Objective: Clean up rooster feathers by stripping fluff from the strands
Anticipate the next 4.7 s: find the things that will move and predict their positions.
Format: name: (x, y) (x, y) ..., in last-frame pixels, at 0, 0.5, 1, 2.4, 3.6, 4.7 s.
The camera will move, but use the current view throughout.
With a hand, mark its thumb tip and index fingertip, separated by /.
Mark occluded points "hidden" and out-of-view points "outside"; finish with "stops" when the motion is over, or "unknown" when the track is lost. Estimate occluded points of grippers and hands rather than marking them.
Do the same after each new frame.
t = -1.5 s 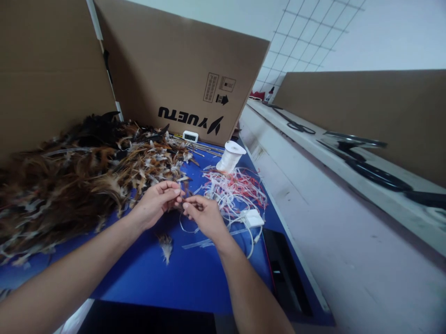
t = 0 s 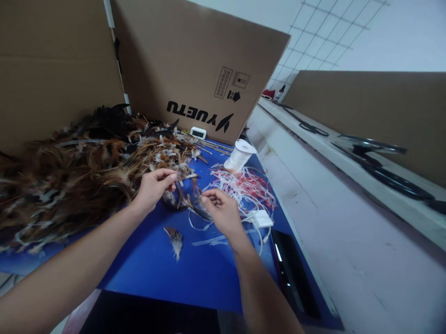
small bunch of brown rooster feathers: (183, 172) (178, 169) (177, 170) (194, 188) (198, 192) (197, 193)
left hand: (179, 177)/(178, 176) (175, 173)/(173, 176) (176, 174)/(175, 177) (192, 190)/(190, 192) (196, 193)/(191, 197) (195, 193)/(192, 198)
right hand: (204, 199)/(202, 198) (191, 204)/(183, 201) (198, 193)/(195, 195) (196, 190)/(196, 197) (210, 183)/(208, 187) (207, 183)/(206, 188)

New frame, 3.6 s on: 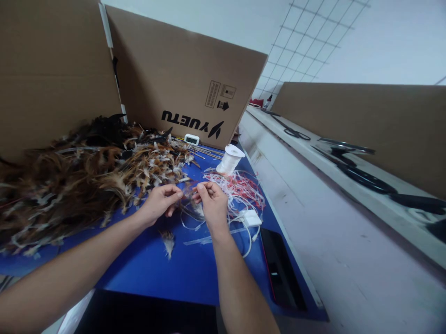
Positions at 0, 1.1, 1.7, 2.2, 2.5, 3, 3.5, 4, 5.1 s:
right hand: (199, 184)/(198, 187) (196, 184)/(196, 189) (183, 193)/(183, 192) (185, 193)/(185, 193) (185, 193)/(186, 194) (186, 194)/(185, 195) (187, 193)/(185, 197) (188, 193)/(186, 197) (191, 189)/(190, 197)

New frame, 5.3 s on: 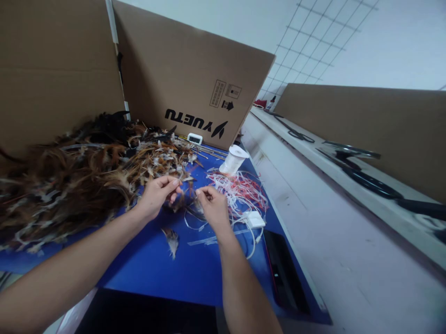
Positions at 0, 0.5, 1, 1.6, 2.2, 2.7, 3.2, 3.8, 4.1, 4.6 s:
small bunch of brown rooster feathers: (183, 177) (177, 173) (179, 175) (187, 181) (189, 183) (183, 186) (185, 186) (187, 188) stops
left hand: (181, 182)/(180, 186) (174, 176)/(174, 180) (176, 177)/(175, 183) (185, 185)/(186, 189) (186, 188)/(186, 193) (184, 186)/(185, 189) (185, 187)/(184, 191) (184, 186)/(183, 192) (187, 191)/(184, 197) (186, 192)/(185, 197)
right hand: (198, 191)/(196, 195) (183, 200)/(185, 201) (192, 195)/(191, 199) (192, 197)/(195, 198) (191, 201)/(193, 200) (188, 199)/(190, 191) (187, 193)/(183, 191) (198, 190)/(192, 190) stops

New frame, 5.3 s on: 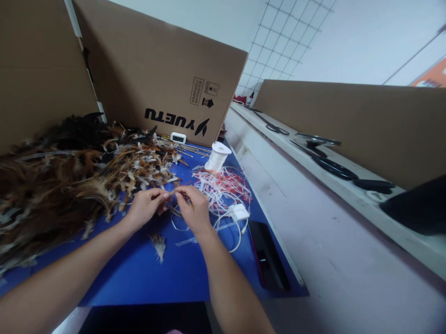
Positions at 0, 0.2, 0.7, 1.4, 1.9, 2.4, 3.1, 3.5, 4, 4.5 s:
small bunch of brown rooster feathers: (172, 192) (172, 192) (168, 181) (158, 173) (159, 173) (162, 176) (176, 193) (176, 196) stops
brown rooster feather: hidden hidden hidden hidden (162, 202) (171, 191) (182, 193) hidden hidden hidden
left hand: (171, 195)/(171, 199) (171, 194)/(171, 199) (164, 185)/(165, 190) (156, 180)/(157, 183) (156, 180)/(157, 182) (159, 183)/(160, 186) (166, 193)/(165, 200) (168, 196)/(166, 206) stops
right hand: (179, 194)/(173, 193) (179, 194)/(175, 190) (189, 187)/(188, 181) (169, 209)/(162, 207) (163, 208)/(163, 207) (178, 192)/(176, 193) (188, 188)/(182, 189) (187, 192)/(178, 192) (185, 194)/(178, 193) (180, 196)/(177, 195)

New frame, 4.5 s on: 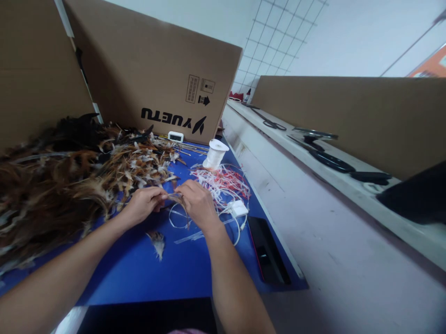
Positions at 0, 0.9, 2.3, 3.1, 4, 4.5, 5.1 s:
small bunch of brown rooster feathers: (174, 196) (174, 188) (171, 184) (155, 171) (148, 167) (151, 169) (163, 177)
brown rooster feather: hidden hidden hidden hidden (167, 176) (172, 181) (178, 188)
left hand: (168, 196)/(163, 206) (165, 191)/(162, 198) (168, 193)/(166, 199) (151, 178)/(150, 182) (147, 174)/(147, 178) (148, 175)/(149, 180) (159, 184)/(157, 190)
right hand: (177, 194)/(174, 193) (194, 182)/(189, 181) (169, 194)/(169, 194) (175, 201)/(168, 201) (172, 179)/(167, 178) (176, 175)/(176, 176) (177, 187)/(177, 182)

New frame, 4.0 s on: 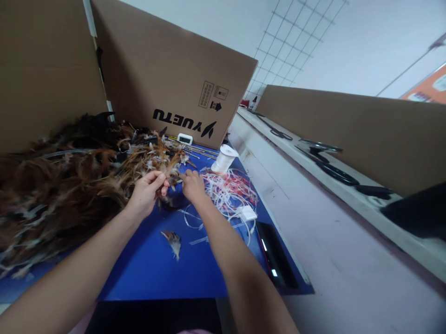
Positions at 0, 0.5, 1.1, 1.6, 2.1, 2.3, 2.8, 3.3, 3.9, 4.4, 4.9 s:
small bunch of brown rooster feathers: (169, 169) (172, 171) (183, 179) (189, 187) stops
brown rooster feather: (180, 177) (187, 183) (197, 190) (200, 187) hidden hidden hidden hidden hidden hidden hidden
left hand: (169, 176)/(167, 179) (170, 177)/(168, 182) (180, 186)/(176, 191) (184, 194)/(181, 199) (184, 195)/(182, 201) stops
right hand: (185, 181)/(179, 180) (192, 177)/(190, 178) (198, 190)/(196, 185) (201, 185)/(200, 184) (194, 190)/(193, 191) (194, 191)/(193, 192) (191, 191)/(190, 192) (190, 193)/(189, 194) (190, 192)/(191, 194) (208, 181)/(207, 181) (196, 189)/(198, 191)

